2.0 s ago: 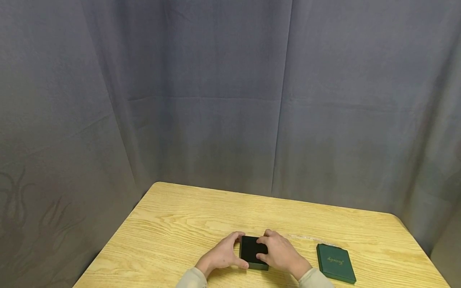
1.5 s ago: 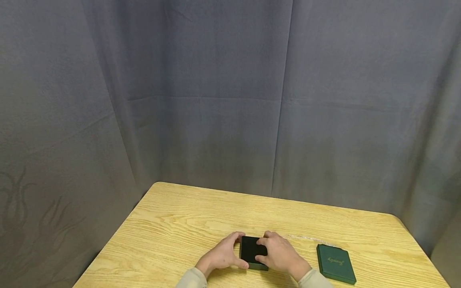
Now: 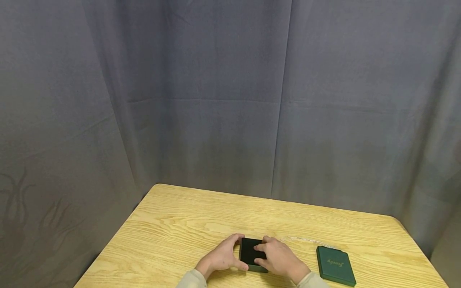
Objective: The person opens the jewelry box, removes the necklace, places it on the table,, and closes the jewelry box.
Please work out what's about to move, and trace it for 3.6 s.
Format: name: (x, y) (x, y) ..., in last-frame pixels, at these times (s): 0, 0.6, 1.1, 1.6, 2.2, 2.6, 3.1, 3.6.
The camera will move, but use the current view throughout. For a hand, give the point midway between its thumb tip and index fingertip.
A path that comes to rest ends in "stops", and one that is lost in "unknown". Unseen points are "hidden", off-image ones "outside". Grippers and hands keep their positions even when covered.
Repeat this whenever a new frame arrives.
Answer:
right hand: (253, 249) (255, 249) (261, 244) (271, 245) (284, 246) (292, 248) (302, 250) (313, 251)

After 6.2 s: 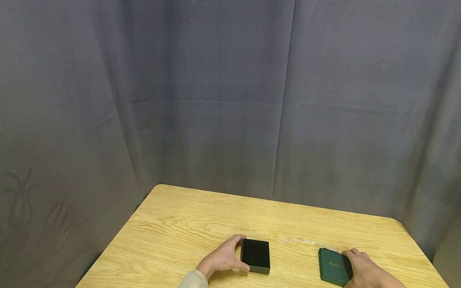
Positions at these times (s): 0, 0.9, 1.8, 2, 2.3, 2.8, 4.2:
green jewelry box lid with gold lettering: hidden (324, 258) (311, 255) (308, 254) (304, 253) (297, 251) (282, 247)

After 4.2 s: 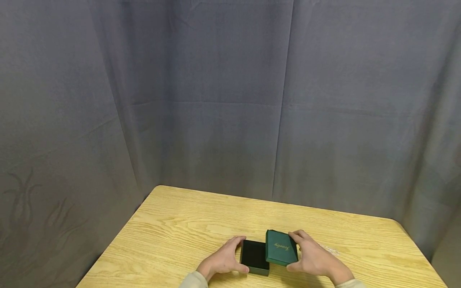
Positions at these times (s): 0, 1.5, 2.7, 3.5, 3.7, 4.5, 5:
green jewelry box lid with gold lettering: (281, 247) (270, 249) (261, 251) (258, 252) stops
right hand: (283, 242) (273, 243) (265, 245) (262, 246) stops

